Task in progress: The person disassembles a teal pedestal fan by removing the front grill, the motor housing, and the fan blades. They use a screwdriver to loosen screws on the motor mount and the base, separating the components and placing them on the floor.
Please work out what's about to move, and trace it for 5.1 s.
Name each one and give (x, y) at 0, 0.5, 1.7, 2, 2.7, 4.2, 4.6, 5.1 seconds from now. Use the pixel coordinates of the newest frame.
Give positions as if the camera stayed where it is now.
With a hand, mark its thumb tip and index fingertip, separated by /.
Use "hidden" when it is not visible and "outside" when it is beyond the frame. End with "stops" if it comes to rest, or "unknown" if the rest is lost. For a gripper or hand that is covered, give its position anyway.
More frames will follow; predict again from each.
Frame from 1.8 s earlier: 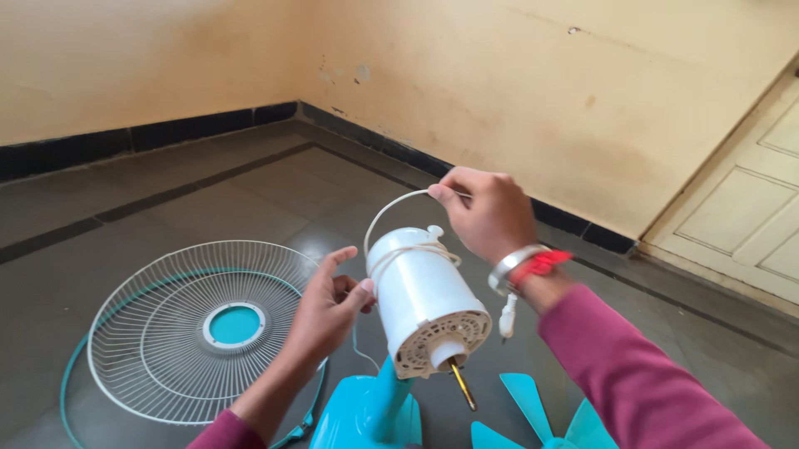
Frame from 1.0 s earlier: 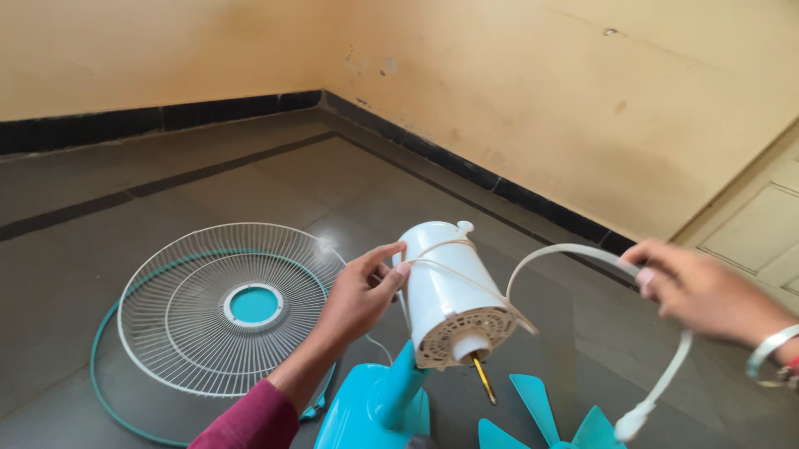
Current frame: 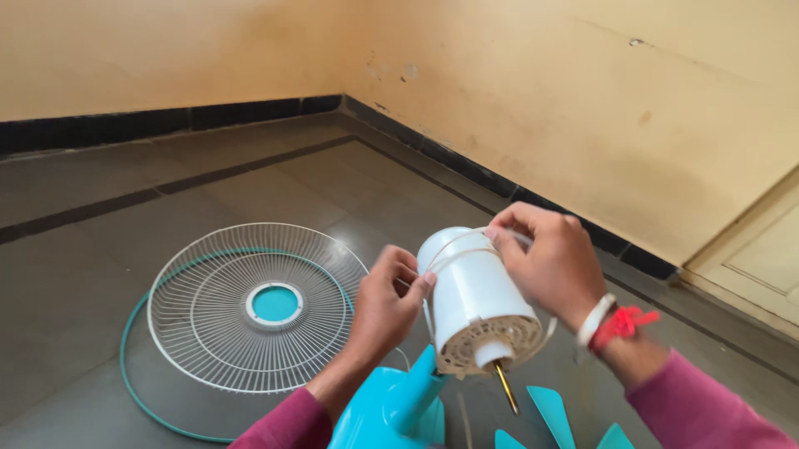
teal fan stand with white motor: (437, 349) (437, 349) (437, 349) (437, 349) (420, 364) (470, 380) (451, 371) (480, 385)
white power cord: (456, 243) (472, 253) (495, 203) (397, 263) (537, 362) stops
left hand: (431, 274)/(419, 270) (437, 277)/(434, 275) (402, 245)/(402, 242) (380, 283)/(363, 267) (399, 370)/(403, 370) (439, 372)/(414, 309) (504, 337)/(494, 244) (512, 334)/(501, 285)
right hand: (491, 231)/(494, 231) (505, 224)/(505, 222) (627, 231)/(629, 232) (534, 323)/(542, 326) (527, 405)/(538, 382) outside/(415, 431) (461, 377)/(459, 361) (448, 361)/(445, 350)

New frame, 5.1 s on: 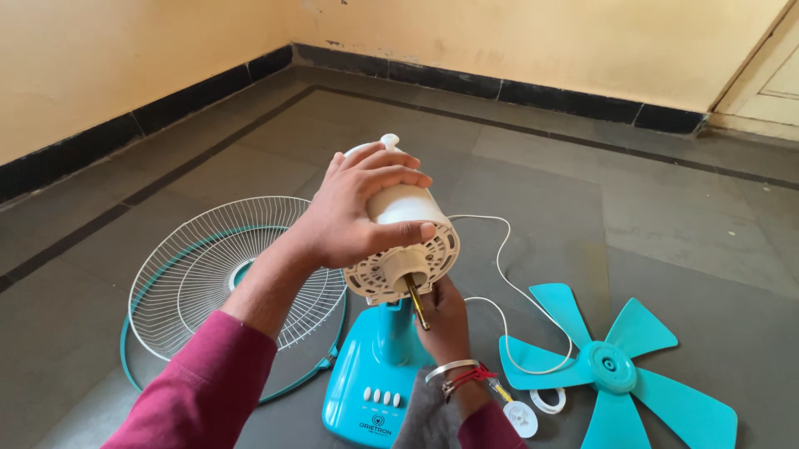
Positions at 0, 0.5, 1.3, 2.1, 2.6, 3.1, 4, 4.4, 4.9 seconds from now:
teal fan stand with white motor: (395, 299) (391, 302) (406, 305) (429, 299) (407, 310) (416, 312) (418, 313) stops
right hand: (420, 284)/(418, 274) (420, 295)/(420, 280) (412, 289)/(419, 284) (423, 285)/(423, 274) (422, 296)/(424, 279) (420, 304)/(417, 298) (416, 304)/(417, 293) (415, 293)/(419, 297) (435, 283)/(426, 272)

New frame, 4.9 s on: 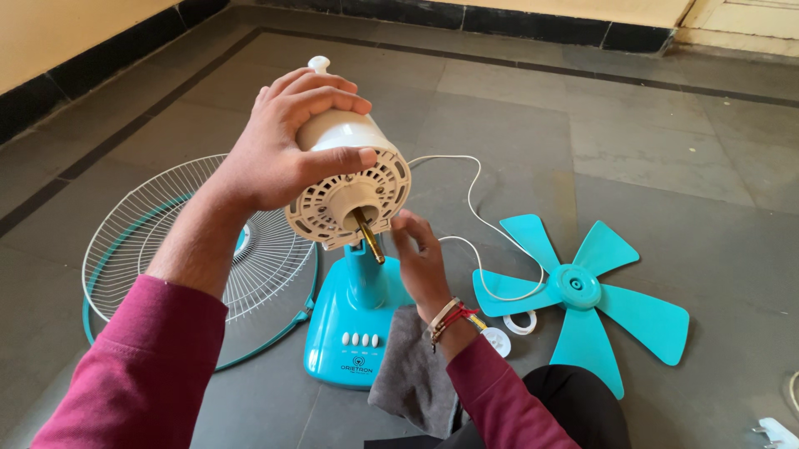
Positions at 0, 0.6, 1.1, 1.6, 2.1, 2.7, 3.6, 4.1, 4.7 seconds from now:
white wing bolt: hidden hidden hidden hidden hidden hidden (350, 345) (335, 406) (308, 365)
left hand: (371, 165)/(360, 110) (370, 165)/(361, 109) (375, 165)/(366, 110) (373, 162)/(364, 108) (373, 162)/(364, 106) (373, 163)/(363, 107) (374, 165)/(366, 112) (376, 169)/(365, 115) (277, 299)/(270, 264)
right hand: (400, 224)/(392, 214) (391, 237)/(389, 222) (395, 240)/(393, 224) (395, 239)/(396, 221) (388, 239)/(388, 227) (388, 242)/(390, 226) (364, 380)/(358, 371) (345, 414)/(332, 404) (310, 370)/(307, 357)

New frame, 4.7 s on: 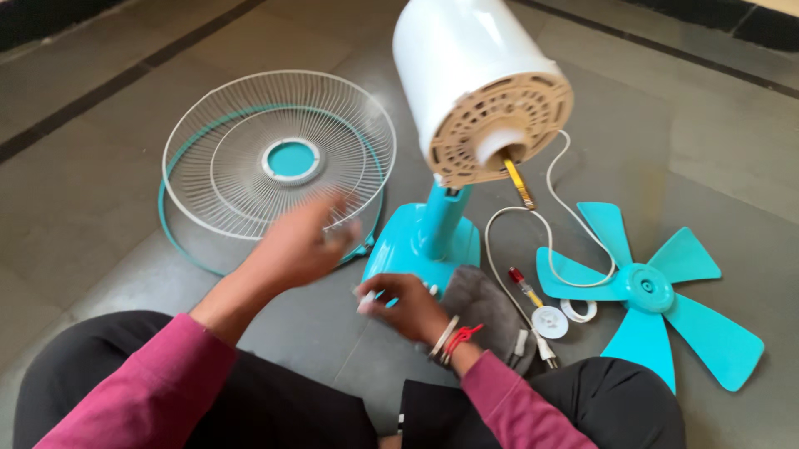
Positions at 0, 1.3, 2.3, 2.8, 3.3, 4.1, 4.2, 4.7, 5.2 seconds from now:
teal fan stand with white motor: (456, 181) (456, 181) (456, 181) (456, 181) (454, 192) (450, 184) (452, 184) (463, 184) (449, 196)
white wing bolt: (367, 303) (586, 216) (566, 243) stops
teal five-blade fan propeller: (647, 288) (647, 288) (659, 281) (660, 272) stops
left hand: (357, 232)/(353, 197) (427, 293)/(419, 253) (557, 301)/(549, 287) (450, 233)/(416, 232) (519, 106)/(490, 31) (534, 32)/(488, 40) (532, 29)/(482, 38) (535, 14)/(479, 4) (448, 209)/(433, 168)
right hand: (365, 308)/(363, 295) (568, 216)/(579, 218) (567, 265)/(579, 257) (495, 223)/(516, 192) (419, 214)/(456, 166) (422, 222)/(452, 177) (425, 222)/(452, 177) (428, 209)/(466, 181) (432, 214)/(455, 187)

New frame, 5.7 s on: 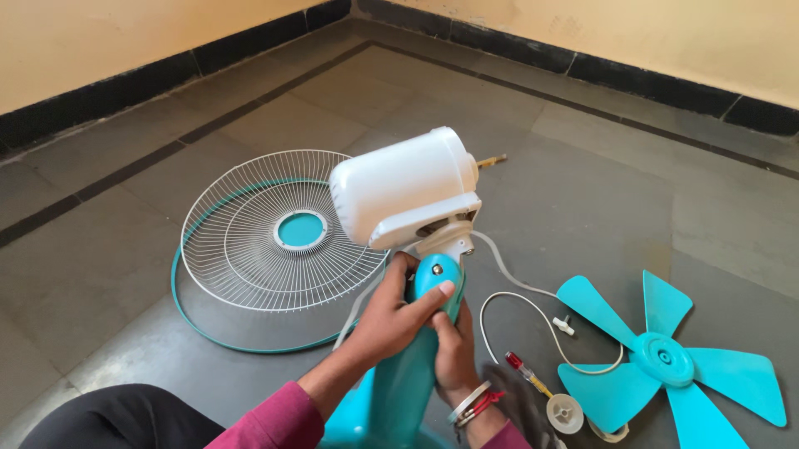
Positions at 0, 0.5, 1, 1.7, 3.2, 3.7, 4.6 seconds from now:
teal fan stand with white motor: (427, 287) (420, 306) (425, 308) (438, 297) (420, 323) (430, 332) (438, 341)
red and yellow screwdriver: (528, 374) (528, 374) (528, 374) (528, 374) (526, 365) (554, 335) (473, 364)
left hand: (446, 289)/(430, 273) (440, 297)/(423, 294) (447, 301)/(420, 292) (464, 277)/(453, 264) (429, 267)/(449, 282) (445, 276)/(460, 288) (401, 252)/(470, 295)
right hand: (437, 309)/(436, 283) (436, 321)/(423, 315) (446, 324)/(424, 326) (409, 321)/(461, 276) (520, 376)/(529, 349) (556, 329)/(577, 328) (474, 378)/(462, 359)

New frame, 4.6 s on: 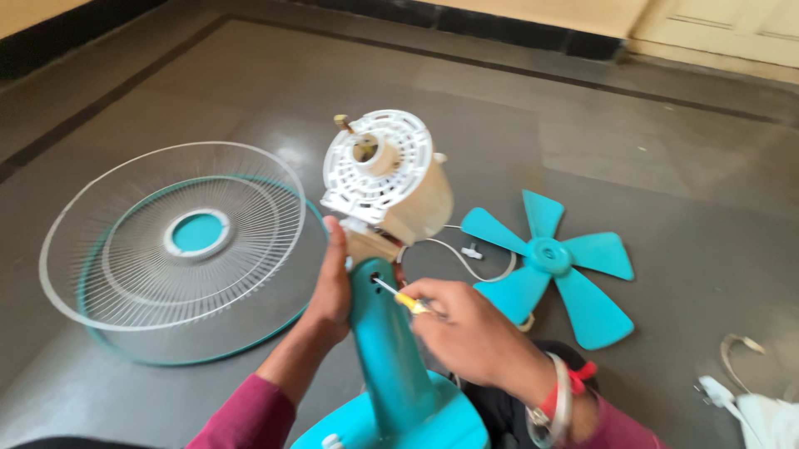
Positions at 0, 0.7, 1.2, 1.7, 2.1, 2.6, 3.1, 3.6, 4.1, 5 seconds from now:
red and yellow screwdriver: (412, 303) (408, 293) (421, 289) (437, 286) (404, 300) (433, 296) (434, 301) (415, 302) (406, 297) (443, 378)
left hand: (325, 223)/(399, 250) (342, 223)/(399, 247) (349, 226)/(397, 239) (356, 222)/(410, 252) (354, 221)/(407, 251) (350, 220)/(403, 247) (356, 220)/(408, 248) (349, 220)/(403, 249) stops
right hand: (416, 318)/(402, 306) (426, 318)/(417, 285) (418, 300)/(419, 276) (437, 273)/(451, 281) (407, 331)/(420, 314) (441, 302)/(463, 241) (433, 305)/(459, 271) (430, 296)/(447, 272) (411, 304)/(425, 260) (418, 376)/(428, 344)

